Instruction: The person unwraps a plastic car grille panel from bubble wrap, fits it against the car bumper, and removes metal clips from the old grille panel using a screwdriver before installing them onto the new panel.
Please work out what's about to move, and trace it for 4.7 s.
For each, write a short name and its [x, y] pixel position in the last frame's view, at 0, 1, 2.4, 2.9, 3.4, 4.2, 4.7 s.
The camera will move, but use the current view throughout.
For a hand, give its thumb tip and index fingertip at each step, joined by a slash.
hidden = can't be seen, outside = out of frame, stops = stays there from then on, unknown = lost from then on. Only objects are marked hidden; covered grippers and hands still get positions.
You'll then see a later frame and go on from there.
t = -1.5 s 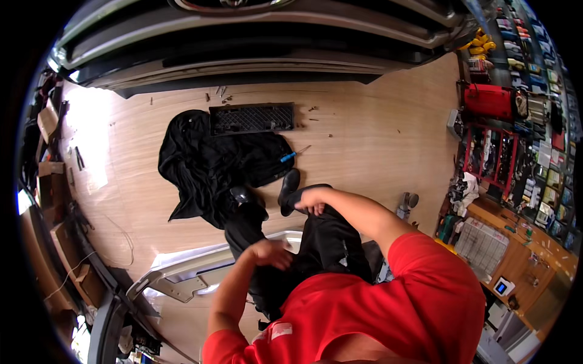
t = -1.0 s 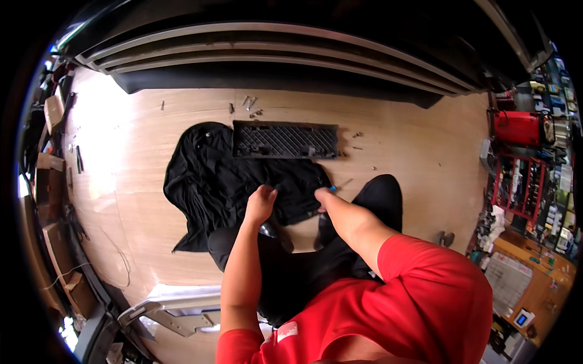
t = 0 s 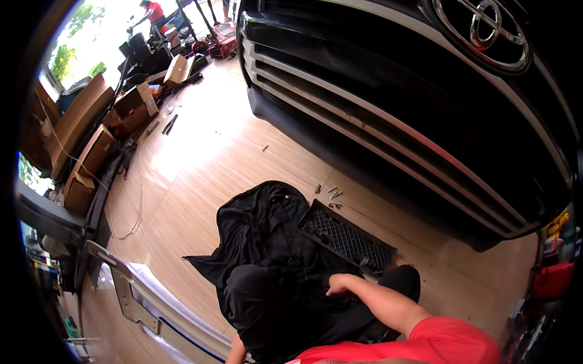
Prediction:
blue-handled screwdriver: [338, 293] [320, 270] [326, 263] [330, 262] [315, 257] [285, 185] [315, 200]
black plastic panel with cutouts: hidden hidden [139, 29] [108, 92] [112, 160] [238, 270] [235, 276]
bubble wrap sleeve: hidden hidden [139, 29] [108, 92] [112, 160] [238, 270] [235, 274]
left hand: [245, 327]/[244, 327] [230, 206]/[232, 199] [111, 136]/[125, 132] [88, 144]/[102, 136] [142, 226]/[140, 207] [189, 307]/[194, 299] [208, 304]/[209, 270]
right hand: [325, 295]/[332, 289] [326, 278]/[332, 275] [320, 271]/[320, 269] [322, 270]/[324, 269] [303, 260]/[303, 259] [275, 201]/[281, 191] [293, 211]/[295, 212]

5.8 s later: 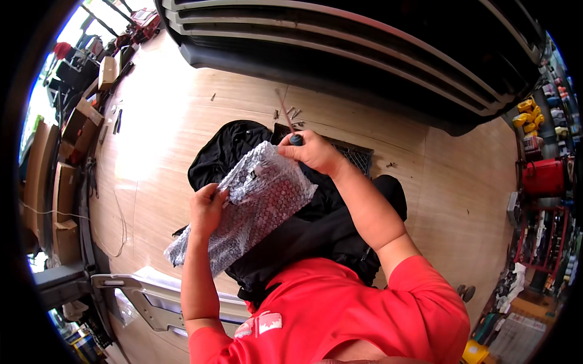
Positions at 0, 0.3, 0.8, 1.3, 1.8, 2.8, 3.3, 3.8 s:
blue-handled screwdriver: [292, 130] [280, 151] [285, 149] [295, 206] [292, 216] [295, 241] [314, 237] [312, 199]
black plastic panel with cutouts: [252, 205] [250, 209] [260, 214] [261, 236] [260, 234] [256, 234] [252, 225] [284, 223]
bubble wrap sleeve: [248, 205] [246, 209] [257, 213] [258, 237] [257, 235] [254, 240] [246, 239] [268, 235]
left hand: [224, 192]/[221, 193] [230, 192]/[221, 199] [233, 206]/[226, 213] [226, 225]/[224, 232] [221, 220]/[222, 226] [224, 217]/[228, 221] [219, 211]/[222, 215] [243, 231]/[244, 227]
right hand: [278, 153]/[280, 153] [267, 169]/[284, 159] [277, 153]/[294, 151] [295, 219]/[298, 219] [288, 236]/[270, 209] [292, 239]/[300, 232] [306, 242]/[299, 235] [310, 216]/[307, 206]

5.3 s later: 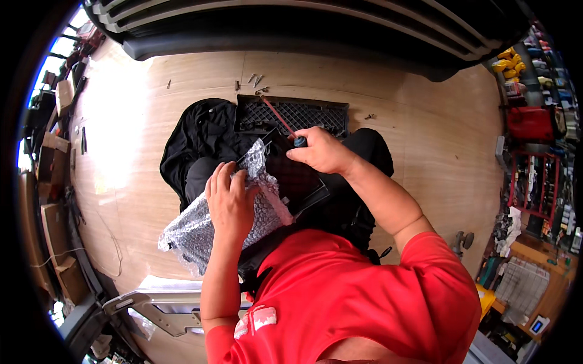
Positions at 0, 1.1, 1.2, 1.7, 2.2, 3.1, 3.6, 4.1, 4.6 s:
blue-handled screwdriver: [293, 134] [349, 104] [343, 100] [337, 104] [331, 108] [323, 111] [325, 111] [320, 114] [321, 116]
black plastic panel with cutouts: [264, 198] [277, 185] [276, 182] [262, 175] [262, 186] [256, 190] [242, 197] [249, 191] [251, 191]
bubble wrap sleeve: [219, 223] [181, 248] [175, 239] [162, 230] [165, 232] [163, 201] [162, 192] [180, 204] [177, 200]
left hand: [249, 190]/[239, 167] [132, 261]/[130, 259] [122, 255]/[118, 251] [117, 261]/[117, 253] [118, 251]/[118, 244] [163, 227]/[162, 221] [153, 236]/[147, 232] [186, 231]/[171, 216] [173, 221]/[171, 217]
right hand: [292, 155]/[291, 148] [338, 122]/[338, 118] [334, 121]/[334, 119] [327, 125]/[324, 122] [322, 130]/[322, 129] [316, 132]/[316, 132] [316, 132]/[311, 129] [313, 134]/[311, 133] [313, 137]/[314, 137]

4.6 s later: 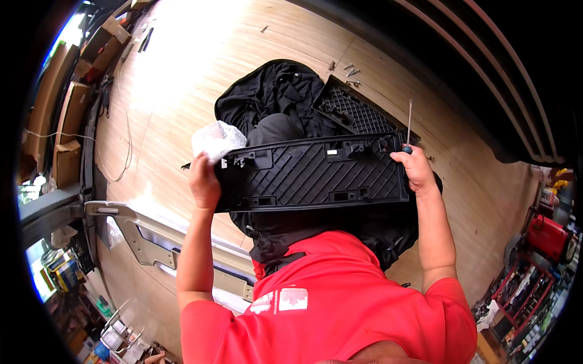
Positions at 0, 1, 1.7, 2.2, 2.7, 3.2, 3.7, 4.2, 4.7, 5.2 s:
blue-handled screwdriver: [408, 140] [386, 132] [341, 153] [407, 158] [483, 188] [526, 173] [546, 163] [533, 145] [526, 135] [523, 134]
black plastic panel with cutouts: [312, 173] [251, 152] [369, 64] [350, 58] [422, 96] [462, 68] [442, 37] [435, 49] [430, 42] [430, 39]
bubble wrap sleeve: [218, 141] hidden [168, 185] [168, 185] [168, 185] [168, 185] [168, 185] hidden hidden hidden
left hand: [211, 161]/[210, 156] [276, 113]/[287, 92] [323, 59]/[297, 67] [325, 76]/[338, 71] [368, 65]/[393, 65] outside [372, 11]/outside outside outside outside
right hand: [392, 154]/[393, 154] [372, 144]/[361, 137] [344, 163]/[346, 159] [398, 149]/[407, 136] [468, 179]/[491, 159] [515, 153]/[530, 143] [546, 145]/[552, 142] [548, 131]/[553, 127] [537, 120]/[545, 115] [533, 117]/[540, 116]

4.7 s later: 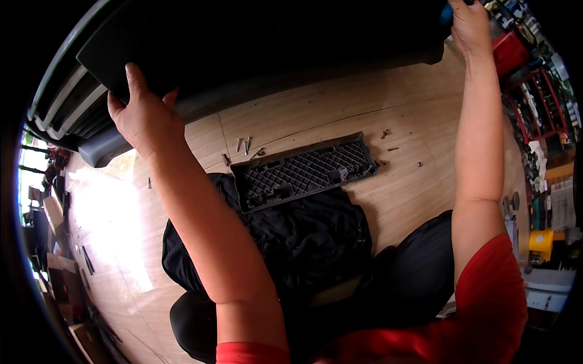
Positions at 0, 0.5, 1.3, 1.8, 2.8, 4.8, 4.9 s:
blue-handled screwdriver: [450, 11] [443, 13] [455, 11] [455, 13] [437, 20] hidden hidden
black plastic panel with cutouts: [260, 36] [258, 34] [266, 15] [271, 11] [269, 31] outside [316, 2]
left hand: [136, 61]/[120, 83] [145, 58]/[121, 81] [150, 67]/[127, 87] [158, 60]/[131, 78] [161, 52]/[128, 70] [135, 62]/[119, 67] [134, 65]/[119, 66]

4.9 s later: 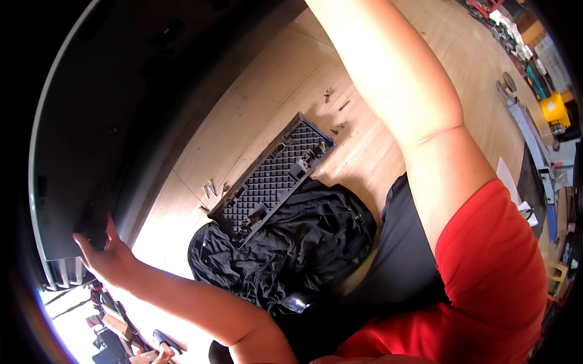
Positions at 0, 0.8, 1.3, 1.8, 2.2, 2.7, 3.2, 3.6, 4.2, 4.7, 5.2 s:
blue-handled screwdriver: hidden hidden outside outside outside [395, 19] [378, 53] [374, 51] [358, 51] [358, 53] [367, 60]
black plastic panel with cutouts: [114, 96] [109, 113] [105, 108] [106, 90] [141, 106] [312, 111] [312, 130] [304, 128] [291, 131] [288, 132] [294, 133]
left hand: [79, 229]/[75, 229] [82, 228]/[85, 237] [78, 240]/[82, 232] [80, 242]/[84, 232] [120, 259]/[122, 248] [246, 196]/[262, 188] [247, 179]/[266, 180] [238, 181]/[247, 174] [249, 183]/[252, 173] [265, 173]/[262, 167] [269, 169]/[267, 166]
right hand: outside outside outside outside outside [374, 12]/[365, 13] [367, 60]/[369, 64] [362, 58]/[371, 62] [344, 59]/[355, 62] [346, 63]/[353, 64] [356, 67]/[362, 70]

